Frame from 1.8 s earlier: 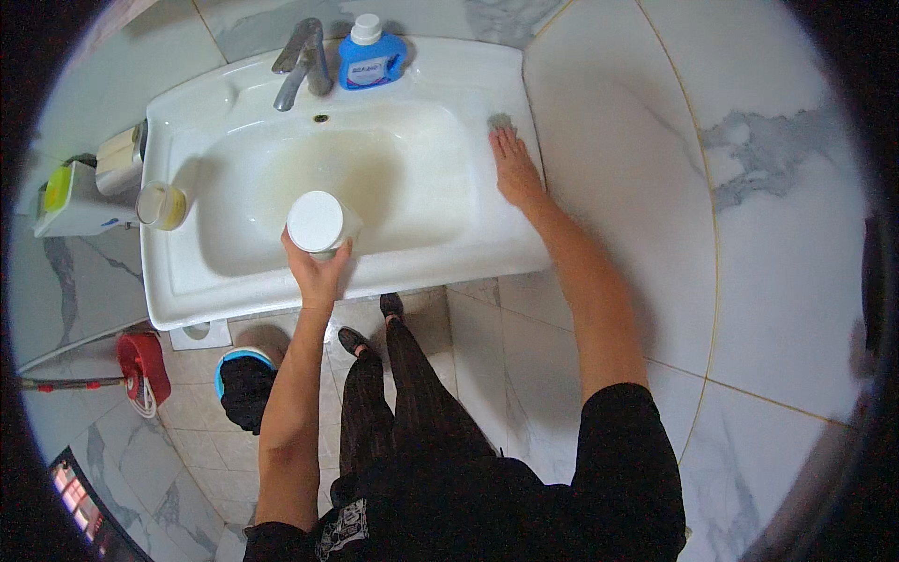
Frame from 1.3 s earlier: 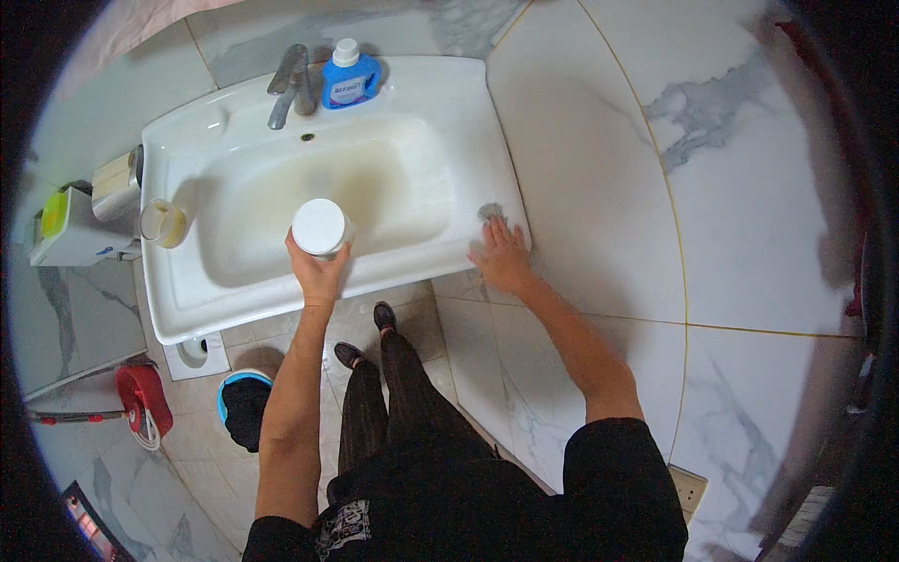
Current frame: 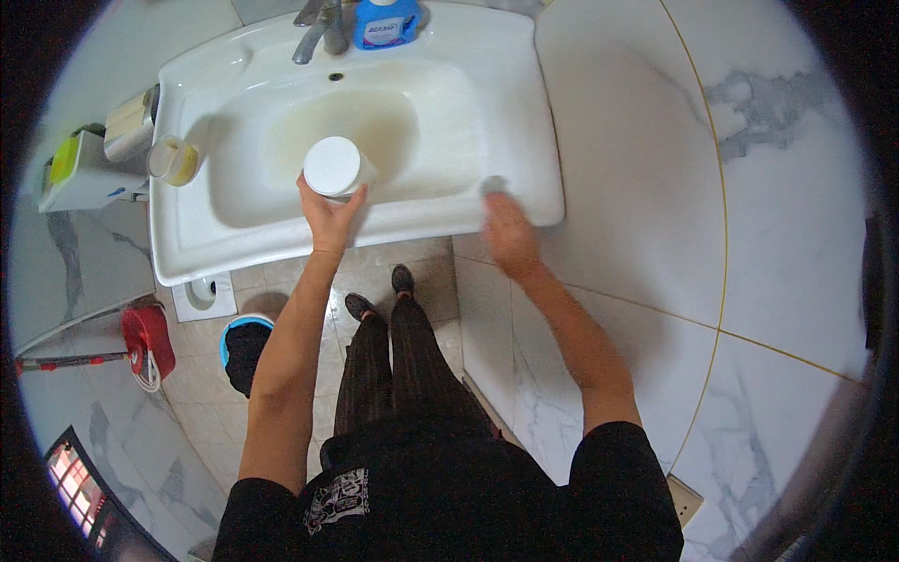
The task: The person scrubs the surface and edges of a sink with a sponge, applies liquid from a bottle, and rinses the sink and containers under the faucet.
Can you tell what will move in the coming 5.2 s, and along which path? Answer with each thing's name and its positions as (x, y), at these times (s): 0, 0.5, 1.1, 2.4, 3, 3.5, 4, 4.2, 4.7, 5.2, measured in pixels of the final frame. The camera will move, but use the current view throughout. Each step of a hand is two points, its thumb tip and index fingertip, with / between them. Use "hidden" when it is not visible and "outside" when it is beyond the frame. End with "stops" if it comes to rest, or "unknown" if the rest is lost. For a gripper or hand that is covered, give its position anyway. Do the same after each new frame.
white lidded jar: (336, 167) (341, 152) (182, 197) (174, 224) stops
small grey scrubbing sponge: (493, 188) hidden hidden (297, 190) (334, 110) (246, 115) (278, 206) (367, 188) (447, 86) (464, 166)
left hand: (361, 188)/(311, 165) (364, 176)/(311, 154) (221, 208)/(167, 207) (213, 242)/(171, 256) (283, 217)/(275, 221) (273, 220)/(261, 218) (268, 217)/(253, 210) stops
right hand: (477, 229)/(481, 201) (377, 246)/(372, 204) (277, 282)/(242, 256) (307, 213)/(300, 192) (336, 130)/(333, 107) (229, 160)/(239, 122) (298, 226)/(281, 212) (383, 212)/(369, 198) (480, 120)/(448, 94) (480, 201)/(466, 167)

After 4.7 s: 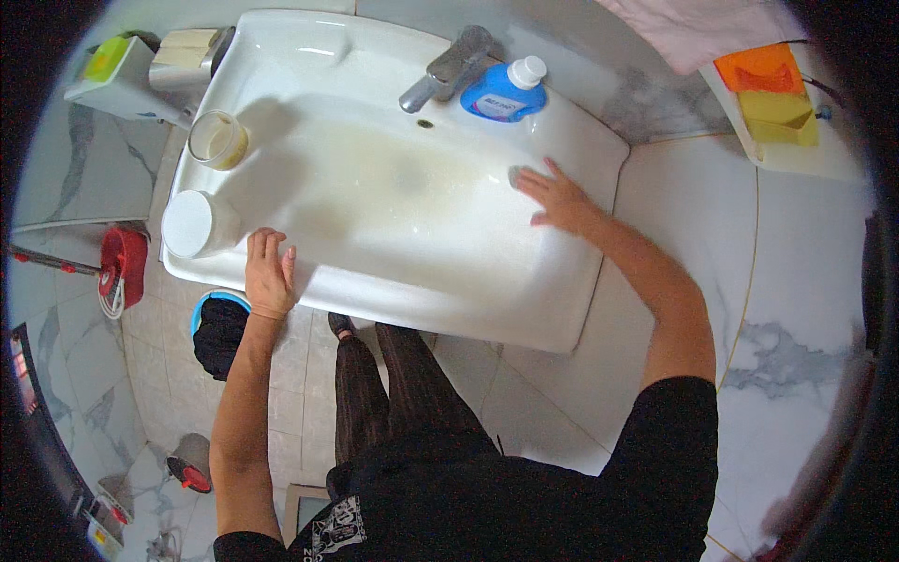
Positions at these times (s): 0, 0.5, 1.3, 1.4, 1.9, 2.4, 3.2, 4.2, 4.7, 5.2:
small grey scrubbing sponge: (518, 177) (500, 265) (435, 142) (417, 132) (365, 91) (446, 159) hidden hidden hidden (467, 246)
right hand: (533, 225)/(516, 186) (500, 305)/(500, 265) (441, 179)/(435, 145) (428, 165)/(415, 135) (390, 122)/(370, 97) (444, 193)/(442, 163) (296, 194)/(305, 157) (425, 195)/(428, 165) (346, 221)/(342, 194) (467, 276)/(463, 247)

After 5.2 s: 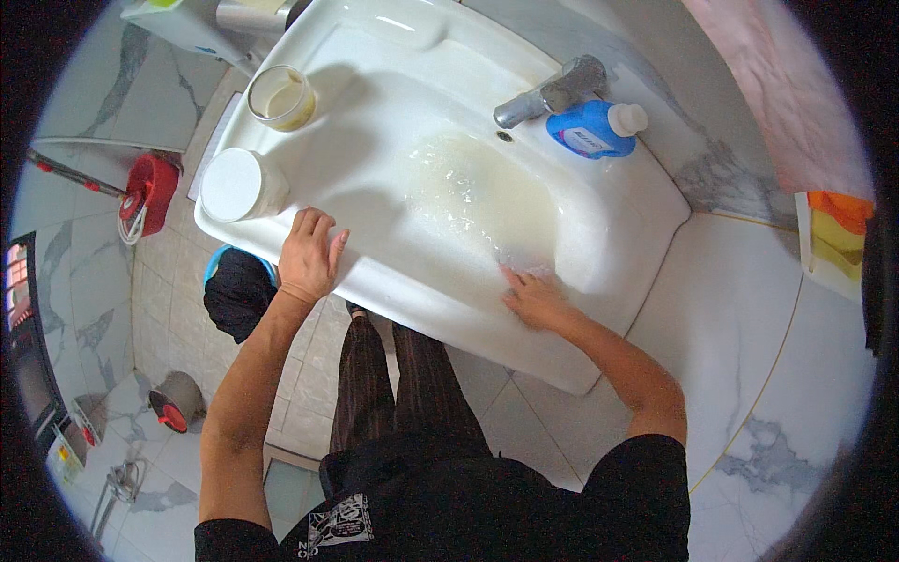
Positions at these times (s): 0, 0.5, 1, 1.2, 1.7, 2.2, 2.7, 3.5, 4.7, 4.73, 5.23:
small grey scrubbing sponge: (513, 267) (534, 171) (466, 175) (434, 178) (351, 190) (464, 238) (525, 203) (519, 172) (477, 185) (475, 182) (483, 141)
left hand: (342, 232)/(332, 223) (346, 235)/(333, 225) (343, 232)/(333, 225) (339, 231)/(332, 220) (337, 224)/(328, 196) (386, 232)/(375, 191) (459, 227)/(454, 201) (468, 219)/(471, 190) (370, 158)/(298, 149) (367, 150)/(290, 145) (340, 76)/(260, 98)
right hand: (506, 297)/(508, 267) (527, 209)/(531, 177) (448, 170)/(454, 141) (423, 163)/(428, 135) (344, 230)/(346, 189) (467, 275)/(464, 243) (505, 242)/(512, 219) (507, 184)/(507, 176) (479, 166)/(472, 165) (472, 163)/(467, 162) (490, 125)/(479, 132)

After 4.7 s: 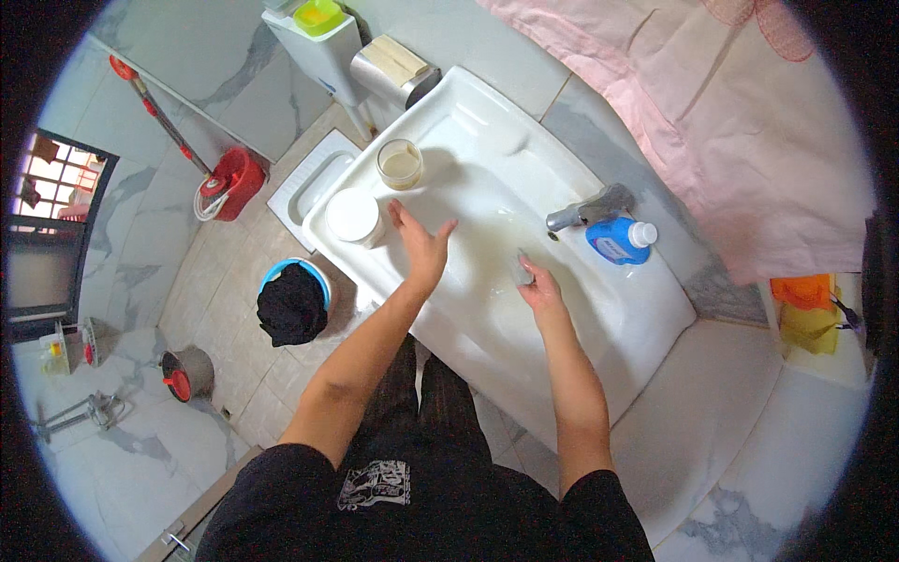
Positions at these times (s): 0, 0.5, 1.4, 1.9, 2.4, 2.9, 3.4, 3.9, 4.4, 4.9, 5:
small grey scrubbing sponge: (524, 270) (537, 238) (589, 243) (558, 265) (544, 260) (530, 255) (517, 250) (511, 251) (541, 245) (589, 239) (583, 230)
clear yellowish glass cup: (400, 164) (413, 159) (523, 241) (524, 246) (516, 251) (516, 247) (497, 242) (505, 248) (506, 248) (518, 253) (520, 254)
left hand: (450, 223)/(394, 201) (445, 161)/(381, 156) (522, 266)/(517, 217) (524, 271)/(518, 224) (509, 275)/(520, 231) (506, 271)/(521, 227) (494, 264)/(494, 217) (508, 232)/(521, 238) (479, 221)/(510, 227) (498, 219)/(516, 230) (502, 219)/(515, 230)
right hand: (525, 254)/(521, 252) (545, 226)/(535, 230) (583, 223)/(579, 217) (559, 245)/(554, 236) (519, 268)/(509, 257) (501, 260)/(489, 247) (517, 259)/(514, 256) (505, 250)/(513, 248) (523, 250)/(531, 258) (577, 226)/(582, 232) (572, 213)/(582, 221)

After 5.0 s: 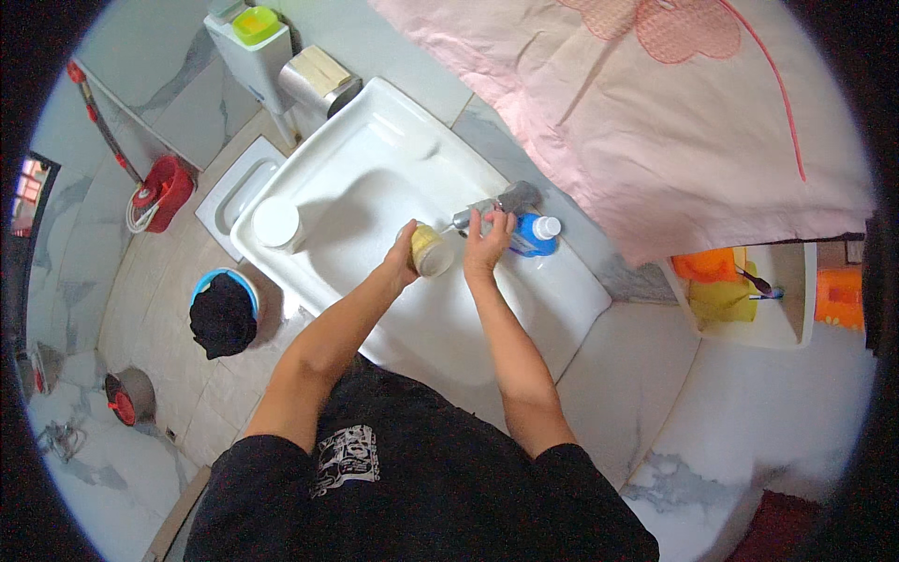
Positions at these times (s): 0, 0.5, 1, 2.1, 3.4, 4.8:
small grey scrubbing sponge: (487, 225) (481, 247) hidden (481, 238) (524, 264) hidden
clear yellowish glass cup: (430, 251) (421, 256) (428, 257) (421, 260) (347, 157) (348, 158)
blue detergent bottle with white cap: (534, 235) (534, 235) (534, 235) (534, 235) (534, 235) (418, 291)
left hand: (411, 219)/(425, 229) (404, 224)/(419, 234) (413, 225)/(427, 234) (410, 227)/(423, 237) (365, 164)/(323, 134) (430, 295)/(429, 269)
right hand: (476, 210)/(487, 217) (473, 238)/(482, 235) (528, 179)/(543, 178) (473, 229)/(482, 223) (517, 245)/(521, 252) (440, 241)/(434, 238)

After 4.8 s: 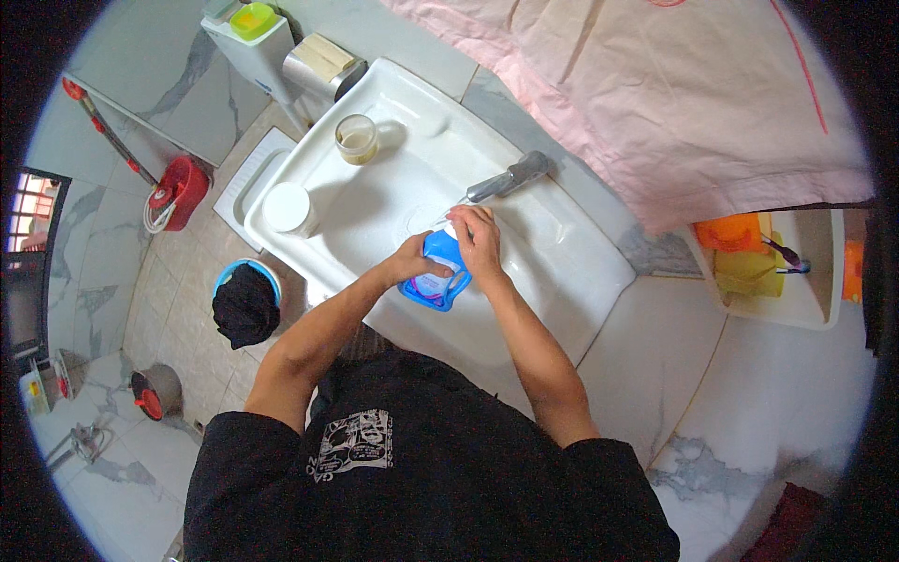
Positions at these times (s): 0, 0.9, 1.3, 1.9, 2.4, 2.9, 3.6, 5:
small grey scrubbing sponge: hidden (449, 232) hidden hidden hidden (518, 213) (527, 272) (449, 220)
blue detergent bottle with white cap: (437, 268) (413, 234) (431, 235) (421, 228) (427, 216) (423, 229) (521, 246) (549, 222)
left hand: (450, 272)/(449, 245) (406, 210)/(407, 215) (407, 203)/(424, 193) (415, 187)/(410, 205) (389, 196)/(407, 200) (399, 195)/(402, 202) (531, 257)/(527, 222) (433, 182)/(405, 173)
right hand: (457, 216)/(451, 213) (436, 233)/(440, 229) (441, 236)/(429, 236) (428, 230)/(432, 203) (463, 184)/(457, 202) (511, 215)/(522, 201) (523, 274)/(528, 266) (461, 186)/(459, 202)

